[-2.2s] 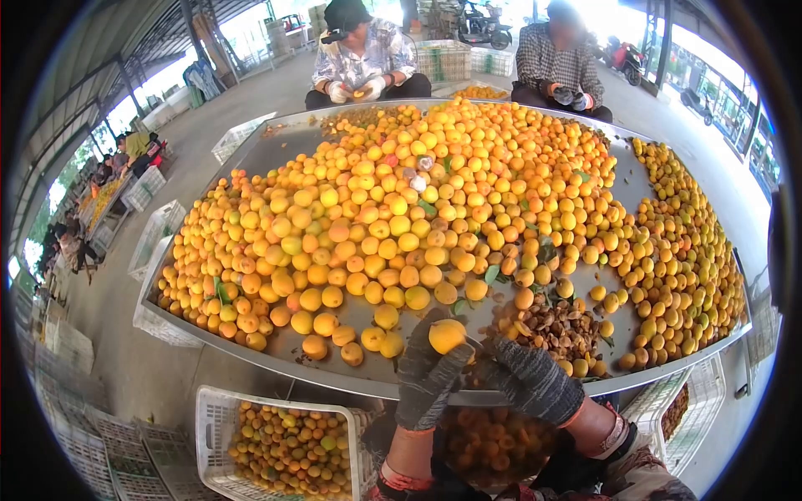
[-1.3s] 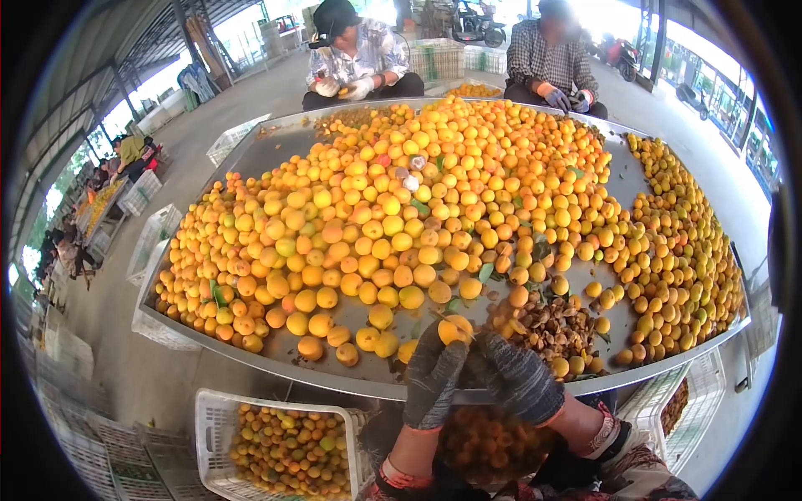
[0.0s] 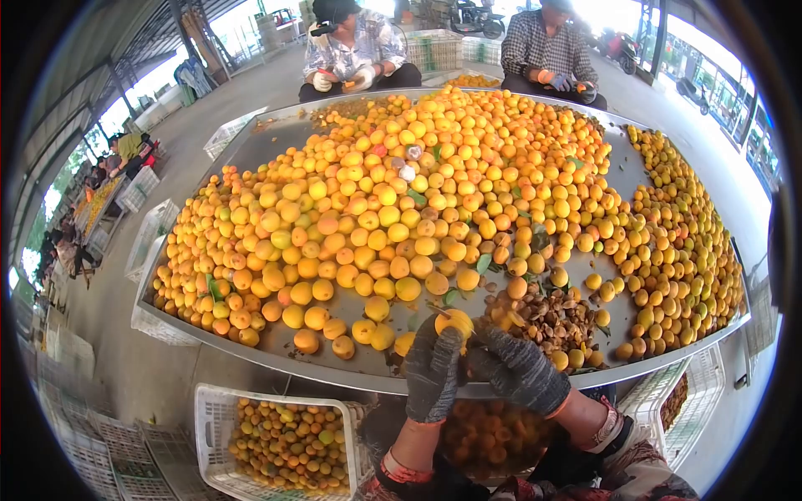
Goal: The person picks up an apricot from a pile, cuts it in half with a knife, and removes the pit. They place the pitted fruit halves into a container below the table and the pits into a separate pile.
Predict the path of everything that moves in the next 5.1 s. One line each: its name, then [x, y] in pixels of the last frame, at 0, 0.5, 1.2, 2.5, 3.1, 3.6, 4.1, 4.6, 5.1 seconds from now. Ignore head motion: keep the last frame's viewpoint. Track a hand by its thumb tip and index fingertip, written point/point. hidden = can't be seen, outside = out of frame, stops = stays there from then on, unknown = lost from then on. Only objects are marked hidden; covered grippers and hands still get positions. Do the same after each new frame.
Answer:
curved knife with red handle: [459, 324] [465, 322] [463, 321] [458, 320] [497, 338] [516, 321] [532, 360] [531, 368] [549, 328]
yellow apricot: [454, 326] [452, 328] [449, 319] [448, 322] [454, 325] [488, 350] [492, 368] [503, 358] [463, 341]
left hand: [452, 334]/[452, 319] [461, 330]/[458, 322] [444, 325]/[450, 320] [446, 325]/[447, 319] [446, 323]/[450, 321] [487, 348]/[485, 334] [477, 362]/[478, 349] [504, 387]/[495, 344] [458, 345]/[457, 324]
right hand: [482, 368]/[474, 336] [480, 372]/[470, 339] [479, 360]/[472, 330] [471, 361]/[470, 329] [494, 362]/[486, 340] [508, 341]/[502, 322] [512, 377]/[509, 338] [521, 350]/[516, 337] [552, 300]/[534, 287]

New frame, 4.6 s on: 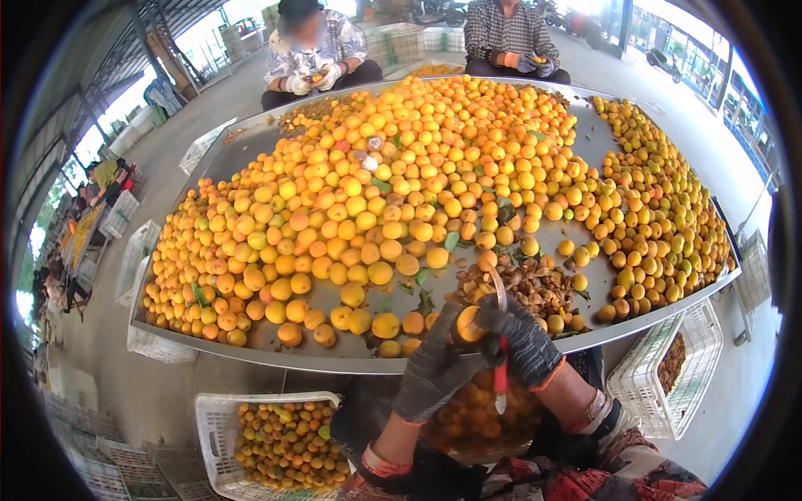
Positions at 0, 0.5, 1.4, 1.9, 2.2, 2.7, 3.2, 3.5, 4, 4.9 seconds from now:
curved knife with red handle: [500, 332] [511, 290] [542, 257] [499, 244] [487, 259] [458, 314] [480, 258] [463, 266] [424, 283] [452, 313]
yellow apricot: [470, 324] [430, 313] [452, 322] [459, 323] [458, 316] hidden hidden hidden hidden hidden
yellow apricot: [437, 257] [437, 257] [437, 257] [437, 257] [437, 257] [437, 257] [437, 257] [433, 251] [423, 298] [407, 296]
left hand: [473, 352]/[461, 312] [425, 316]/[424, 297] [459, 322]/[432, 301] [456, 315]/[437, 295] [429, 292]/[442, 293] [437, 304]/[446, 299] [493, 388]/[496, 365] [479, 364]/[479, 342] [418, 310]/[410, 291] [386, 304]/[413, 289]
right hand: [486, 314]/[482, 303] [509, 262]/[492, 252] [482, 265]/[493, 246] [499, 225]/[486, 221] [499, 223]/[491, 219] [458, 329]/[451, 310] [485, 282]/[473, 265] [439, 268]/[432, 241] [430, 318]/[422, 282] [468, 319]/[460, 292]

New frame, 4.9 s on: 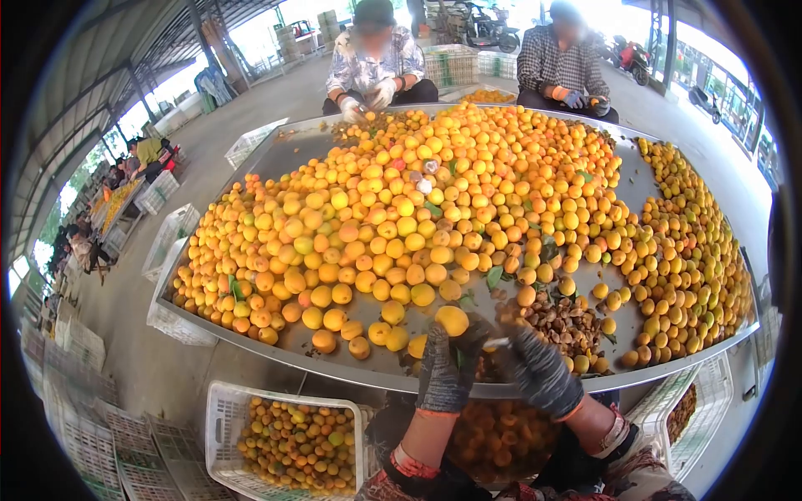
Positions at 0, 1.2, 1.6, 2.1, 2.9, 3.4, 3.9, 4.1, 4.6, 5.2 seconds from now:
curved knife with red handle: [494, 343] [472, 316] [476, 317] [472, 317] [476, 327] [471, 318] [478, 318] stops
yellow apricot: [451, 322] [464, 322] [471, 322] [465, 321] [460, 322] [463, 320] stops
left hand: [431, 327]/[458, 316] [457, 327]/[464, 316] [467, 330]/[470, 315] [462, 328]/[464, 315] [459, 327]/[459, 312] [459, 325]/[462, 316] [465, 326]/[469, 317] [463, 327]/[462, 316] [458, 325]/[462, 317] [472, 326]/[470, 316]
right hand: [508, 351]/[504, 325] [481, 358]/[487, 321] [478, 359]/[482, 326] [476, 362]/[482, 328] [486, 365]/[485, 329] [481, 358]/[482, 325] [484, 362]/[488, 324] [486, 370]/[489, 332] [476, 375]/[482, 339] [487, 372]/[482, 338]

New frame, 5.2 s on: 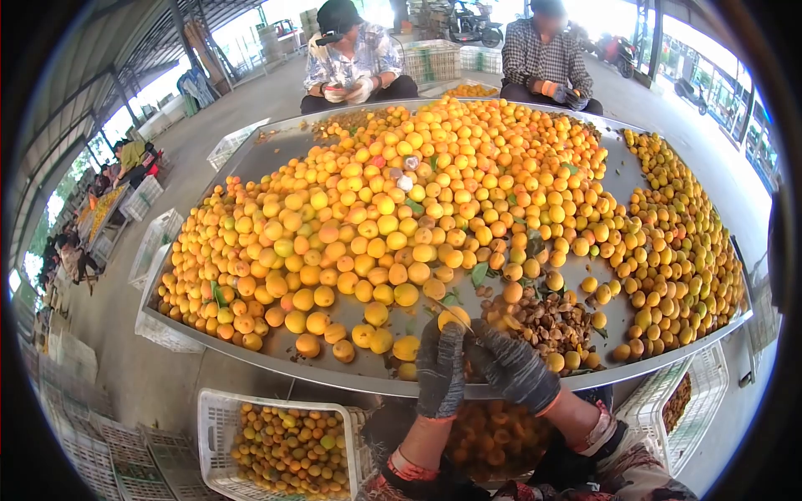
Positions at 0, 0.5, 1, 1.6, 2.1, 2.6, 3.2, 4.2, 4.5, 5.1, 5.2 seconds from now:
curved knife with red handle: [462, 323] [468, 333] [464, 344] [485, 320] [527, 313] [533, 344] [517, 331] [538, 349] [572, 337] [554, 303] [552, 303]
yellow apricot: [454, 321] [450, 321] [453, 328] [478, 336] [484, 337] [497, 353] [486, 354] [464, 349] [467, 350] [475, 353] [475, 353]
left hand: [456, 328]/[454, 316] [448, 329]/[448, 317] [451, 329]/[453, 325] [463, 339]/[469, 335] [453, 335]/[471, 326] [507, 375]/[494, 335] [502, 368]/[487, 336] [451, 340]/[468, 326] [448, 332]/[470, 328] [472, 346]/[466, 330] [472, 349]/[461, 327]
right hand: [474, 374]/[467, 340] [480, 364]/[473, 334] [484, 369]/[470, 346] [477, 360]/[477, 317] [519, 334]/[510, 312] [519, 340]/[508, 337] [516, 347]/[501, 336] [532, 376]/[527, 361] [560, 355]/[555, 336] [503, 309]/[504, 296] [512, 302]/[508, 293]

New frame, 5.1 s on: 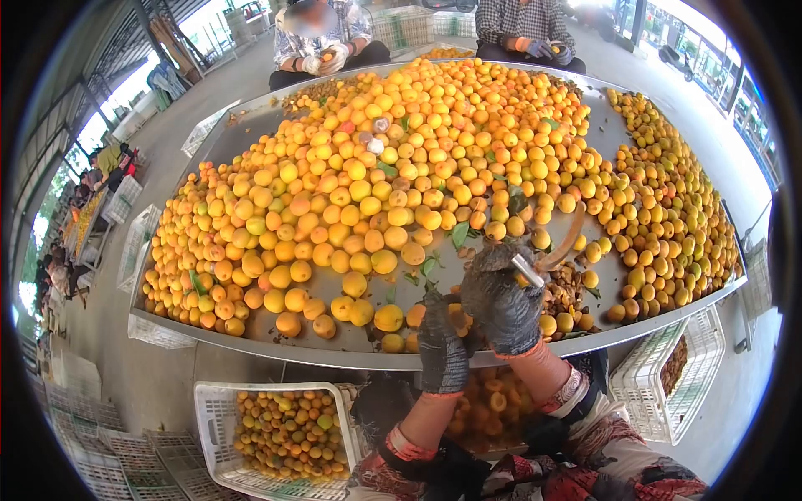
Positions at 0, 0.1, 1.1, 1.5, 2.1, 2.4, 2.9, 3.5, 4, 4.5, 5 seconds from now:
curved knife with red handle: [541, 262] [539, 262] [451, 301] [455, 310] [462, 298] [477, 294] [499, 271] [515, 254] [469, 222] [390, 186] [325, 181]
yellow apricot: [459, 319] [459, 320] hidden hidden hidden [447, 307] [466, 323] hidden hidden hidden hidden
left hand: [455, 312]/[447, 296] [455, 316]/[441, 292] [420, 288]/[435, 286] [423, 300]/[433, 298] [435, 296]/[445, 298] [429, 294]/[439, 294] [462, 322]/[458, 298] [491, 391]/[502, 366] [403, 304]/[416, 292] [355, 314]/[377, 305] [333, 324]/[348, 312]
right hand: [485, 270]/[485, 256] [495, 263]/[490, 253] [454, 317]/[446, 289] [461, 335]/[444, 295] [464, 334]/[458, 291] [473, 317]/[468, 283] [476, 302]/[474, 280] [502, 278]/[501, 262] [465, 244]/[463, 241] [388, 203]/[393, 203] [324, 195]/[324, 171]

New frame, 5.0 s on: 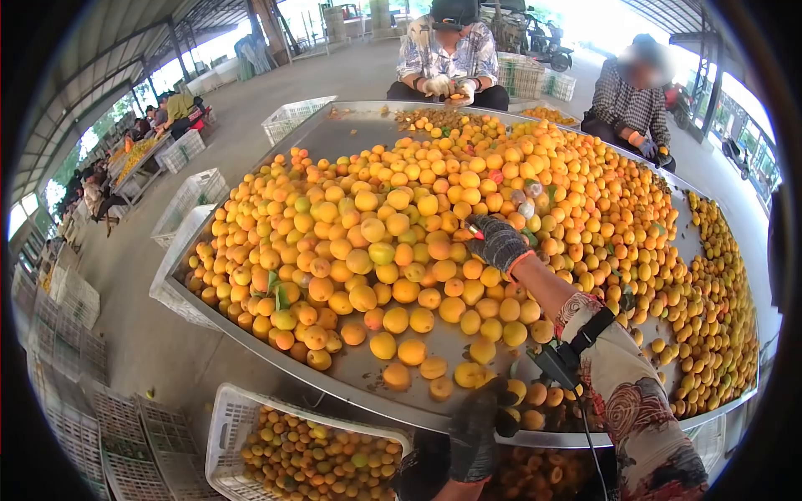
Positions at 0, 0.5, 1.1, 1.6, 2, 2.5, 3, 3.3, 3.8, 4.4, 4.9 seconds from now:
curved knife with red handle: [474, 230] [503, 261] [565, 365] [573, 388] [598, 402] [601, 397] [596, 389] [603, 388] [600, 384] [595, 381] [579, 389]
red-blushed orange apricot: [464, 235] [481, 287] [498, 380] [543, 383] [579, 398] [594, 401] [587, 385] [581, 376] [594, 379] stops
left hand: [484, 398]/[496, 385] [471, 365]/[475, 349] [492, 393]/[488, 358] [546, 401]/[532, 363] [574, 415]/[568, 382] [591, 414]/[589, 384] [587, 396]/[580, 373] [579, 389]/[571, 373] [595, 388]/[588, 372] [602, 391]/[596, 378] [594, 388]/[588, 381]
right hand: [471, 245]/[473, 219] [492, 295]/[488, 269] [562, 400]/[563, 359] [573, 419]/[575, 401] [598, 431]/[599, 414] [601, 429]/[600, 413] [598, 418]/[604, 394] [603, 423]/[605, 405] [591, 434]/[598, 400] [594, 422]/[602, 390] [575, 425]/[574, 404]

